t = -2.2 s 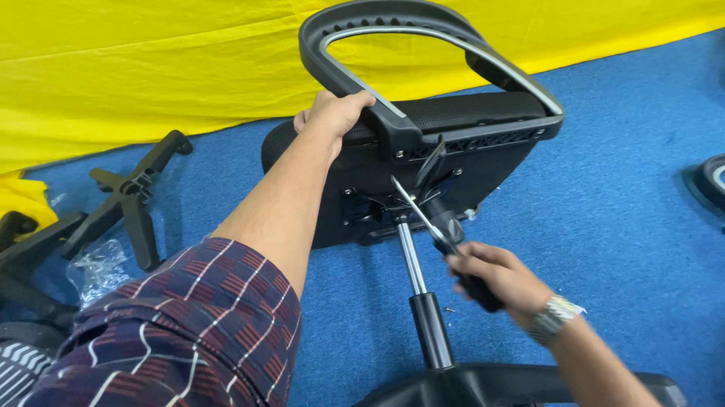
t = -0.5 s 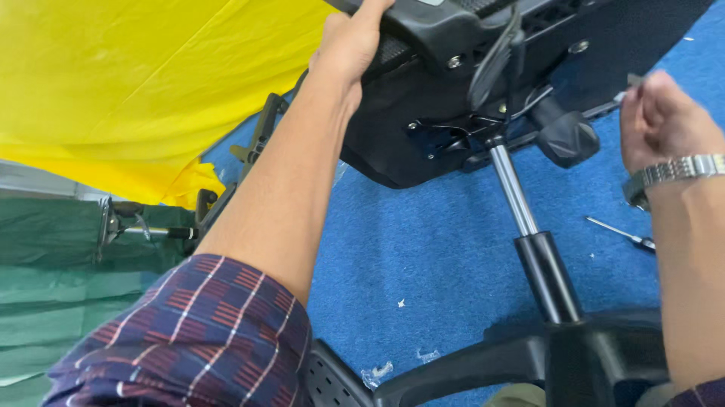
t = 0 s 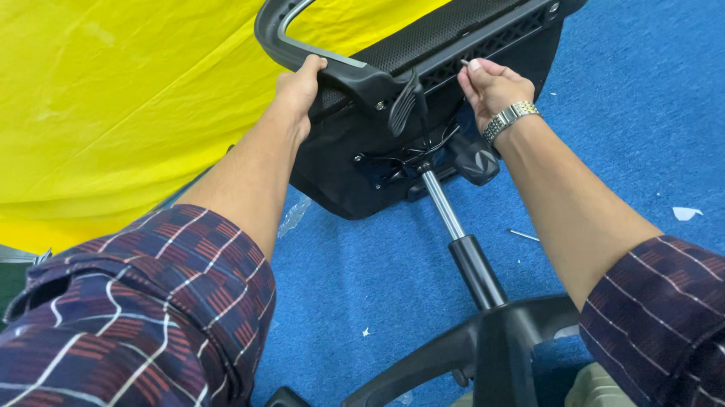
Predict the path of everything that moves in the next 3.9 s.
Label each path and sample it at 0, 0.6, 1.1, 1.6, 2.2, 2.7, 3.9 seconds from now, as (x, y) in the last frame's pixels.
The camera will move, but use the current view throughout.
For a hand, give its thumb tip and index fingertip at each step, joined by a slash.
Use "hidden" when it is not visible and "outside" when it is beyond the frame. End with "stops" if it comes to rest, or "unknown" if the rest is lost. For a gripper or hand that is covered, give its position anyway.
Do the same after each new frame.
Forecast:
black office chair with armrest: (419, 130) (417, 118) (400, 121) (394, 118) (395, 118) (391, 122) (409, 127)
left hand: (321, 60)/(317, 70) (334, 58)/(329, 68) (332, 51)/(321, 70) (329, 54)/(325, 75) (328, 51)/(321, 72) (330, 51)/(323, 73) (343, 63)/(326, 83)
right hand: (472, 64)/(473, 62) (474, 50)/(473, 54) (471, 52)/(475, 52) (473, 48)/(469, 58) (478, 47)/(473, 57) (476, 47)/(467, 54) (539, 192)/(540, 196)

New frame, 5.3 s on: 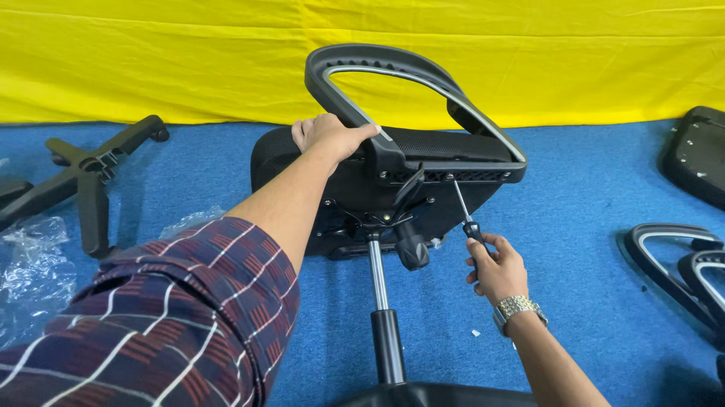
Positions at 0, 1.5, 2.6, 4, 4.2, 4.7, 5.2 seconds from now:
black-handled screwdriver: (471, 228) (482, 212) (486, 217) (482, 223) stops
right hand: (469, 242)/(475, 240) (497, 209)/(486, 222) (497, 218)/(491, 231) (483, 236)/(485, 233) (484, 234)/(486, 233) (483, 233)/(485, 231) (479, 238)/(491, 236)

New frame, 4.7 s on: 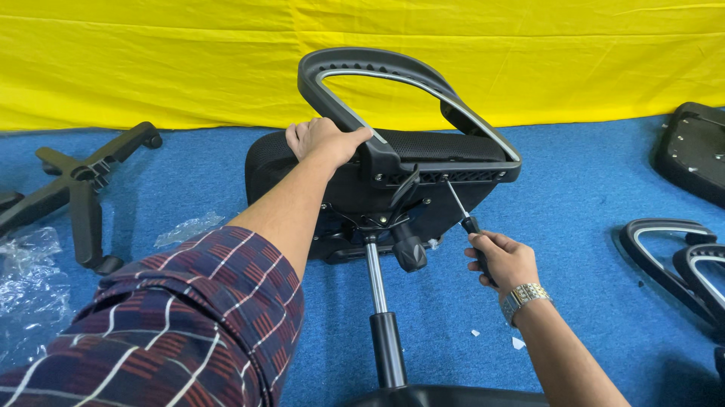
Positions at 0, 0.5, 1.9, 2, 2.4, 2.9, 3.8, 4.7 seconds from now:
black-handled screwdriver: (470, 225) (471, 224) (461, 231) (460, 231) (461, 233) (463, 229) (462, 229) (456, 230)
left hand: (374, 133)/(338, 140) (372, 133)/(336, 138) (357, 123)/(333, 134) (362, 129)/(330, 137) (361, 129)/(328, 138) (362, 128)/(318, 128) (361, 130)/(315, 130) (356, 119)/(333, 119)
right hand: (472, 237)/(474, 235) (468, 242)/(480, 239) (469, 236)/(467, 247) (461, 245)/(466, 253) (466, 239)/(452, 251) (475, 228)/(456, 242) (471, 237)/(461, 249) (461, 240)/(462, 247)

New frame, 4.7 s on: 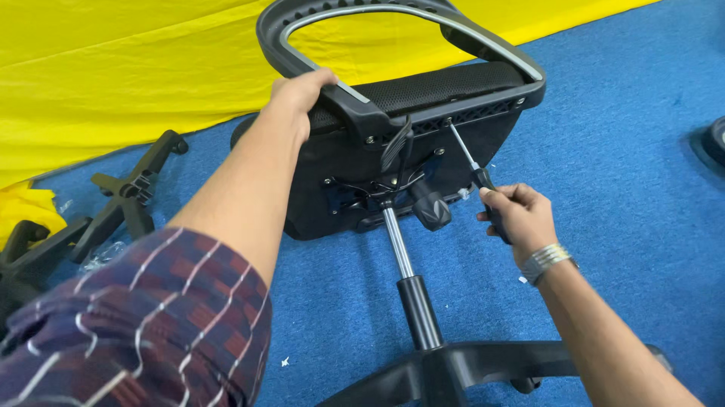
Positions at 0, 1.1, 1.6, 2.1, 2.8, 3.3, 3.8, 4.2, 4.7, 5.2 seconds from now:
black-handled screwdriver: (481, 180) (483, 178) (486, 180) (482, 180) (485, 180) (482, 188) (484, 184) (482, 180) (488, 180) (499, 180)
left hand: (338, 79)/(319, 86) (346, 80)/(323, 94) (347, 85)/(325, 97) (347, 86)/(328, 98) (348, 86)/(328, 103) (348, 88)/(323, 106) (350, 88)/(326, 103) (350, 86)/(324, 104) (361, 100)/(309, 98) (366, 103)/(315, 101)
right hand: (488, 191)/(492, 198) (486, 189)/(499, 199) (484, 192)/(489, 211) (491, 192)/(501, 200) (485, 189)/(487, 201) (482, 200)/(489, 207) (508, 181)/(484, 198) (488, 190)/(478, 203) (493, 191)/(496, 197) (500, 192)/(513, 197)

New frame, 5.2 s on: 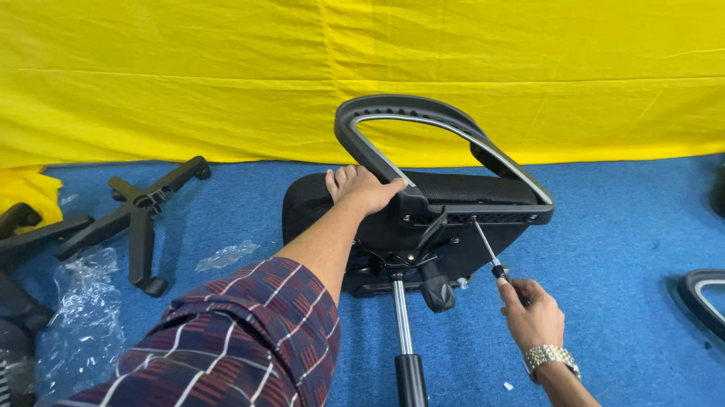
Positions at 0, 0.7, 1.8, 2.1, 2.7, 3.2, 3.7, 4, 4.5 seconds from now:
black-handled screwdriver: (501, 272) (502, 271) (489, 262) (499, 264) (488, 262) (490, 256) (500, 257) (500, 259) (494, 264)
left hand: (408, 183)/(360, 167) (404, 183)/(358, 171) (396, 180)/(354, 171) (393, 182)/(350, 169) (401, 182)/(370, 171) (393, 174)/(376, 177) (396, 172)/(374, 175) (398, 171)/(375, 172) (388, 159)/(360, 167)
right hand: (502, 284)/(510, 290) (503, 285)/(514, 290) (491, 271)/(487, 286) (502, 271)/(503, 283) (492, 268)/(482, 282) (503, 257)/(492, 271) (508, 259)/(504, 278) (508, 261)/(501, 277) (498, 272)/(487, 273)

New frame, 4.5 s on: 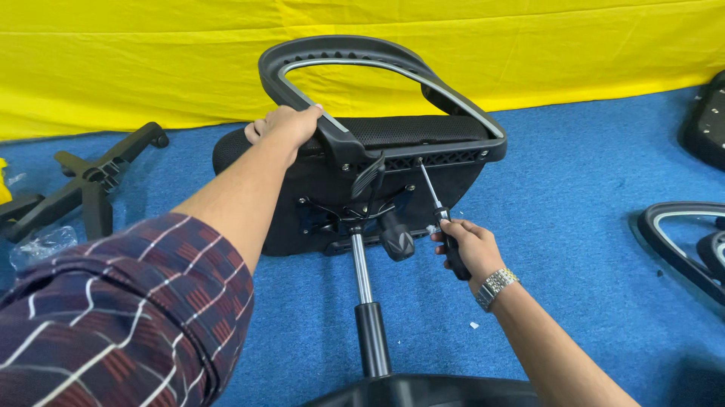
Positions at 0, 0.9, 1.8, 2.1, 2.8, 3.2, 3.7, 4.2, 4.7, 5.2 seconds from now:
black-handled screwdriver: (443, 216) (360, 248) (365, 231) (367, 226) stops
left hand: (322, 112)/(298, 125) (328, 116)/(309, 123) (327, 114)/(311, 125) stops
right hand: (446, 224)/(438, 226) (358, 266)/(358, 262) (359, 247)/(360, 247) (363, 242)/(364, 236) (362, 239)/(365, 237) stops

